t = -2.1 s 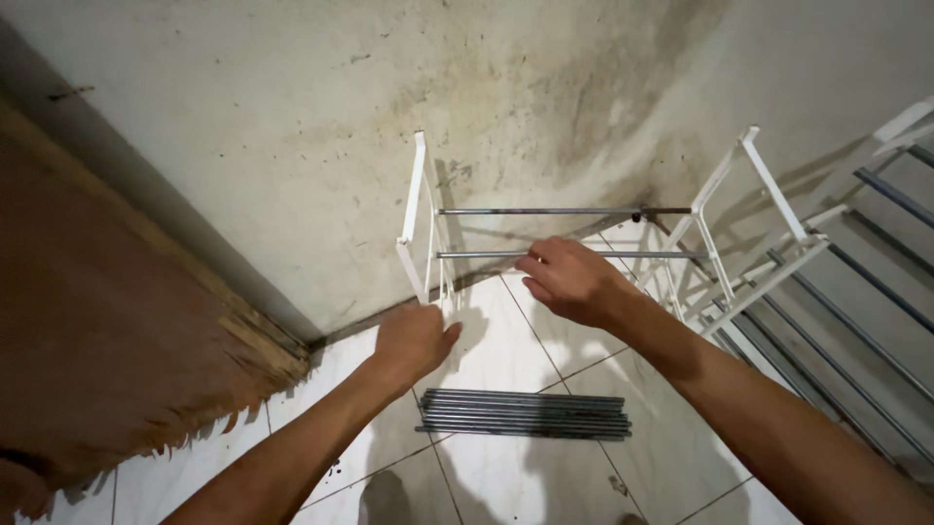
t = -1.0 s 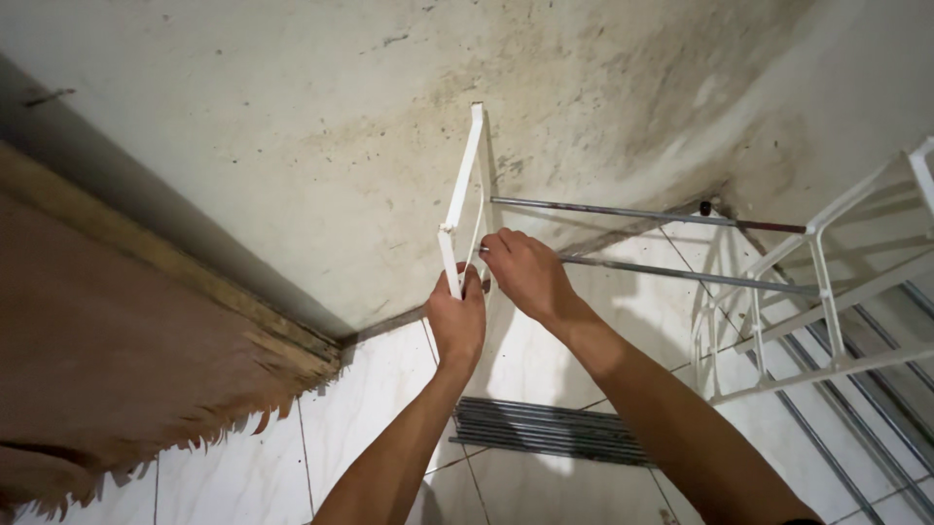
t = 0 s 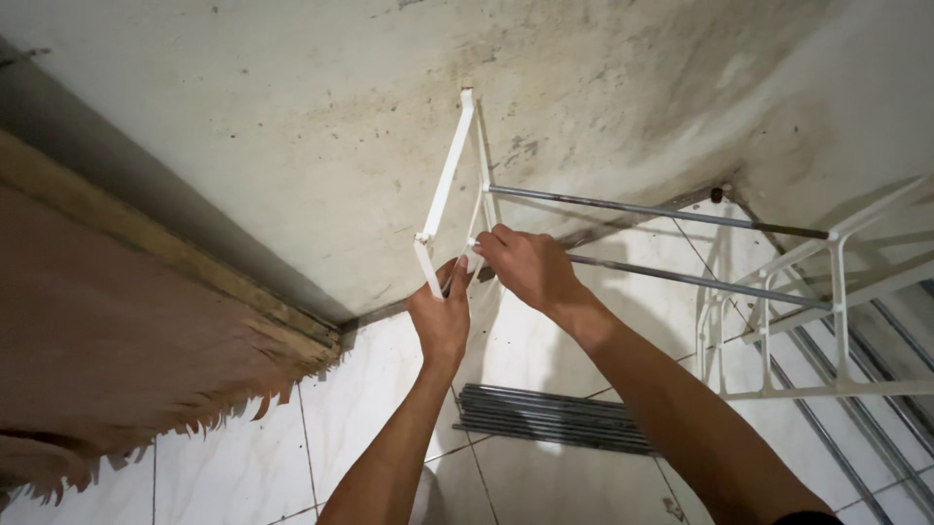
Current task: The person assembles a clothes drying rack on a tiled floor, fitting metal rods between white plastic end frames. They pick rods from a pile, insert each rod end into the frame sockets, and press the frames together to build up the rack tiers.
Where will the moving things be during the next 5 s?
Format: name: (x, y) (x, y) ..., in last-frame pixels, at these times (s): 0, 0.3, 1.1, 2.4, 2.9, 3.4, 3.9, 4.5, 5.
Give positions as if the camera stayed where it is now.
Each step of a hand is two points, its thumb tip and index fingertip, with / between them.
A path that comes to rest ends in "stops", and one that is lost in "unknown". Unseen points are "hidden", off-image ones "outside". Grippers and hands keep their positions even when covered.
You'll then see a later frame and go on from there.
white plastic end frame: (854, 292) (854, 282) (859, 276) (884, 299) (876, 290) (874, 282) (875, 277) (874, 279) (876, 291)
right hand: (481, 252)/(489, 248) (483, 250)/(490, 250) (483, 248)/(489, 253) (530, 264)/(553, 263) (530, 266)/(563, 270) (532, 266)/(564, 272) (537, 257)/(559, 271) (532, 264)/(565, 269) (532, 252)/(540, 261)

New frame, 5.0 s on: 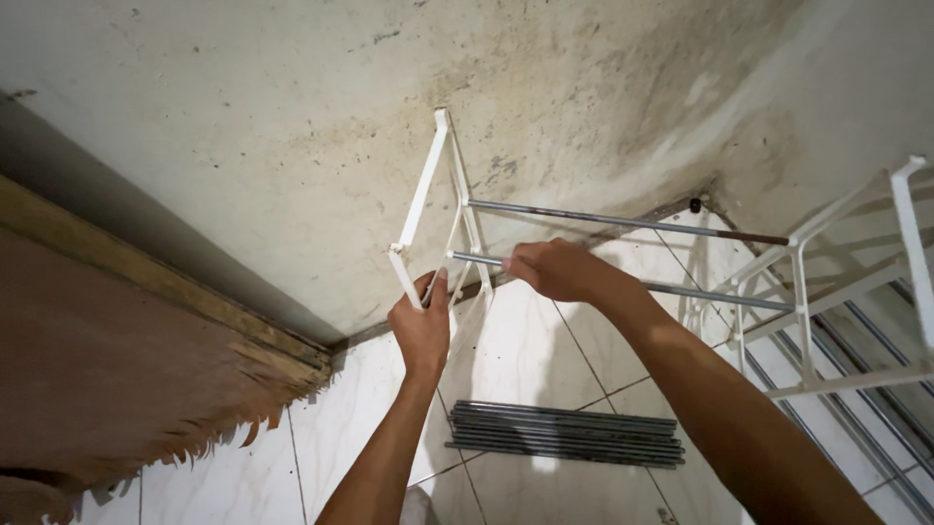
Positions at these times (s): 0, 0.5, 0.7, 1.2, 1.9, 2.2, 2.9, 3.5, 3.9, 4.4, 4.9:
white plastic end frame: (827, 292) (833, 307) (836, 311) (829, 305) (824, 288) (830, 297) (836, 322) (829, 301) (828, 291) stops
right hand: (506, 265)/(515, 274) (500, 266)/(523, 283) (504, 267)/(524, 284) (504, 265)/(532, 287) (504, 271)/(534, 281) (510, 273)/(528, 276) (508, 264)/(545, 291) (511, 266)/(536, 283) (513, 269)/(534, 281) (513, 274)/(547, 275) (516, 260)/(542, 272)

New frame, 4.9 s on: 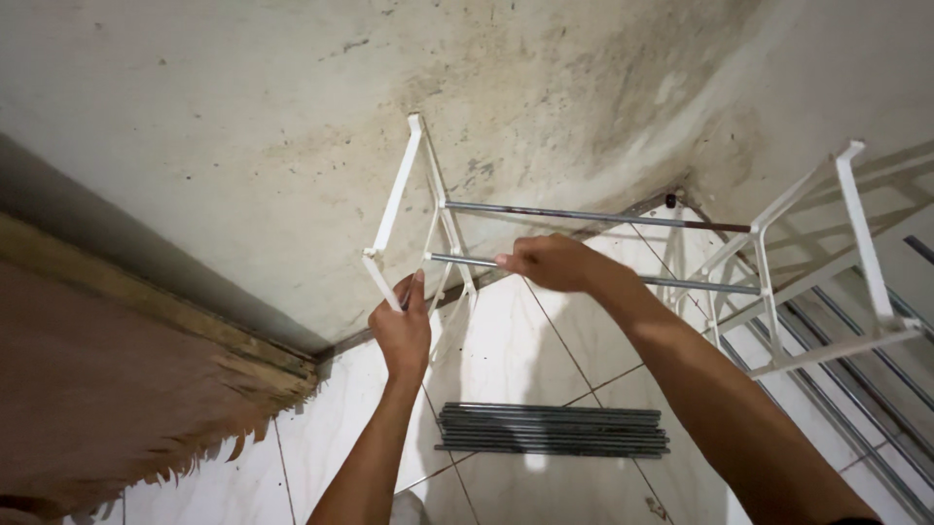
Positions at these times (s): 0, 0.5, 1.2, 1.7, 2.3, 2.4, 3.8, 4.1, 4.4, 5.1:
grey metal rod: (594, 274) (598, 294) (595, 286) (595, 283) (601, 289) (608, 287) (597, 277) (603, 277) (613, 278) (622, 278)
white plastic end frame: (790, 274) (804, 314) (794, 298) (796, 293) (801, 304) (810, 301) (784, 287) (796, 286) (807, 286) (816, 291)
left hand: (419, 275)/(415, 278) (417, 275)/(414, 278) (414, 274)/(411, 277) (416, 274)/(414, 277) (420, 276)/(418, 279) (426, 276)/(425, 280) (420, 273)/(422, 278) (437, 288)/(398, 298) (459, 310)/(460, 300) (438, 254)/(438, 252)
right hand: (497, 262)/(524, 272) (500, 265)/(543, 294) (498, 267)/(533, 287) (500, 269)/(535, 286) (495, 270)/(509, 298) (486, 276)/(503, 289) (441, 258)/(444, 263) (442, 258)/(450, 265) (456, 264)/(457, 267) (461, 253)/(464, 257)

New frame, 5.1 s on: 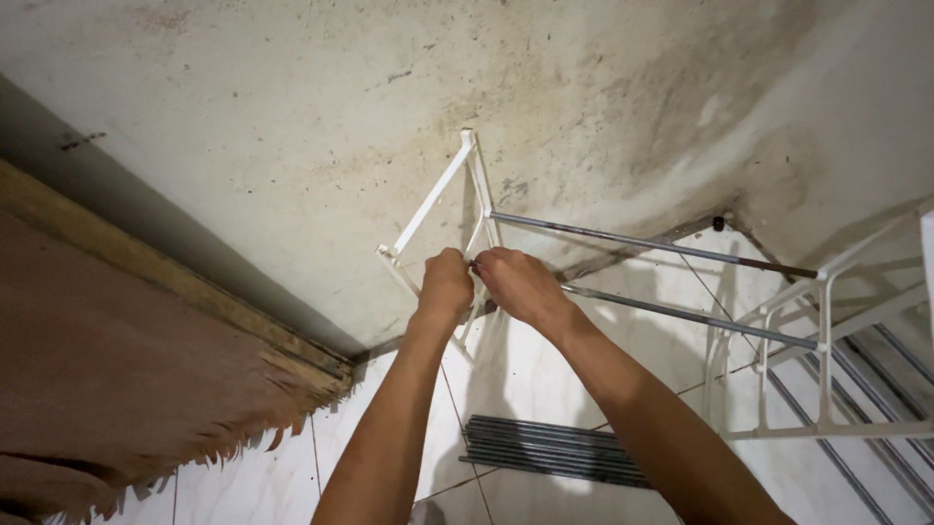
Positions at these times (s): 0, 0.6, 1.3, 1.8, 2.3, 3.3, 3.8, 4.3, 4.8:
grey metal rod: (639, 303) (637, 296) (634, 298) (635, 298) (631, 303) (639, 296) (629, 290) (632, 284) (633, 295)
white plastic end frame: (845, 331) (835, 321) (831, 325) (835, 323) (832, 334) (842, 323) (817, 318) (814, 315) (823, 326)
left hand: (461, 269)/(461, 267) (461, 277)/(466, 270) (458, 275)/(465, 267) (460, 274)/(464, 269) (458, 275)/(460, 272) (472, 310)/(452, 341) (456, 270)/(453, 270) stops

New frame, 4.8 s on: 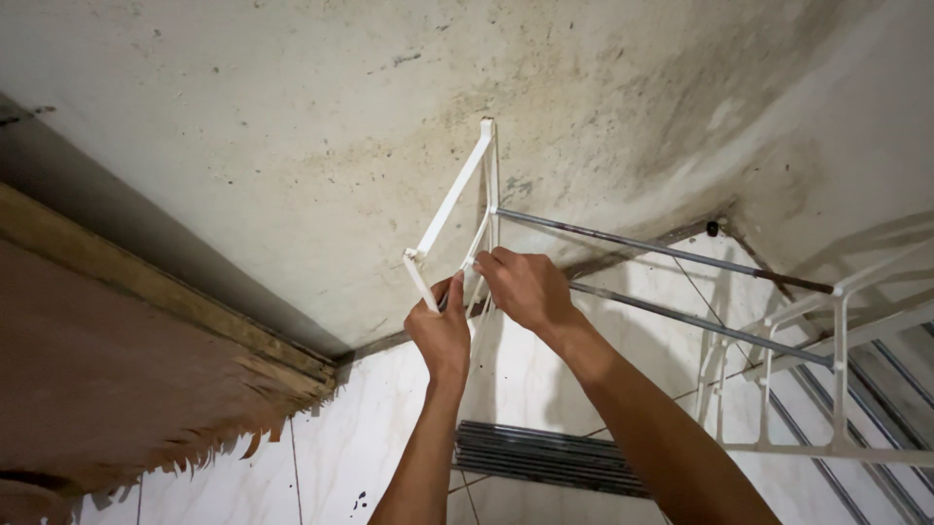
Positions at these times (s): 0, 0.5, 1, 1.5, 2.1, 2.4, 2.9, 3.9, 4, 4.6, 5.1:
white plastic end frame: (461, 230) (462, 233) (461, 233) (441, 239) (447, 261) (455, 256) (437, 250) (426, 254) stops
grey metal rod: (648, 306) (647, 306) (647, 307) (634, 326) (638, 335) (643, 324) (638, 318) (629, 325) (633, 333) stops
white plastic end frame: (855, 349) (851, 346) (864, 354) (874, 379) (892, 430) (897, 371) (888, 369) (876, 375) (882, 392) stops
left hand: (457, 277)/(455, 279) (455, 278)/(454, 283) (456, 277)/(454, 278) (444, 286)/(441, 301) (455, 324)/(432, 361) (485, 322)/(485, 317) (462, 275)/(461, 277) (454, 264)/(455, 282) stops
right hand: (481, 270)/(488, 268) (485, 274)/(485, 268) (483, 274)/(485, 267) (490, 287)/(498, 270) (554, 327)/(571, 332) (570, 312)/(575, 313) (554, 301)/(558, 316) (540, 308)/(561, 323) (537, 308)/(554, 328) (534, 312)/(550, 325) (532, 313)/(541, 319)

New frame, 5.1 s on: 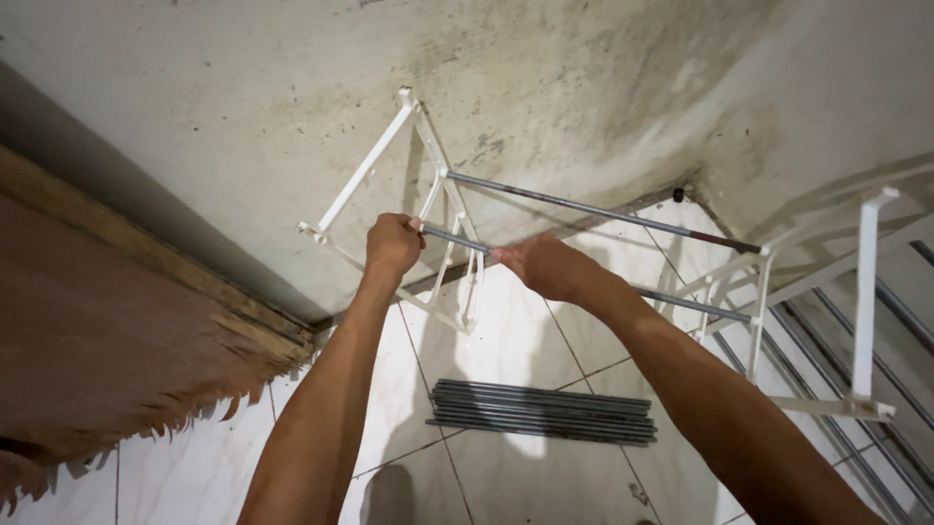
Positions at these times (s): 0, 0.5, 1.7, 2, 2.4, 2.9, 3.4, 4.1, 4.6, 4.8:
white plastic end frame: (394, 207) (380, 204) (403, 194) (406, 202) stops
grey metal rod: (584, 274) (593, 272) (597, 256) (597, 254) (588, 249) (584, 243) (595, 238) (596, 237) (602, 256) (602, 257)
white plastic end frame: (790, 306) (804, 274) (799, 283) (793, 282) (806, 261) (806, 261) (806, 261) (810, 240) (815, 248) (813, 249)
left hand: (421, 212)/(426, 233) (404, 211)/(402, 225) (426, 189)/(419, 181) (488, 219)/(478, 200) (494, 249)/(505, 238) (493, 247)/(510, 236) (502, 245)/(521, 231) (535, 248)/(543, 237) (559, 273)/(561, 252) (613, 281)/(595, 254)
right hand: (497, 256)/(507, 264) (510, 267)/(530, 279) (516, 250)/(535, 250) (519, 253)/(534, 244) (546, 250)/(559, 241) (648, 297)/(650, 283) (750, 333)/(816, 323) (797, 276)/(787, 270) (789, 285)/(787, 279) (782, 285)/(781, 277)

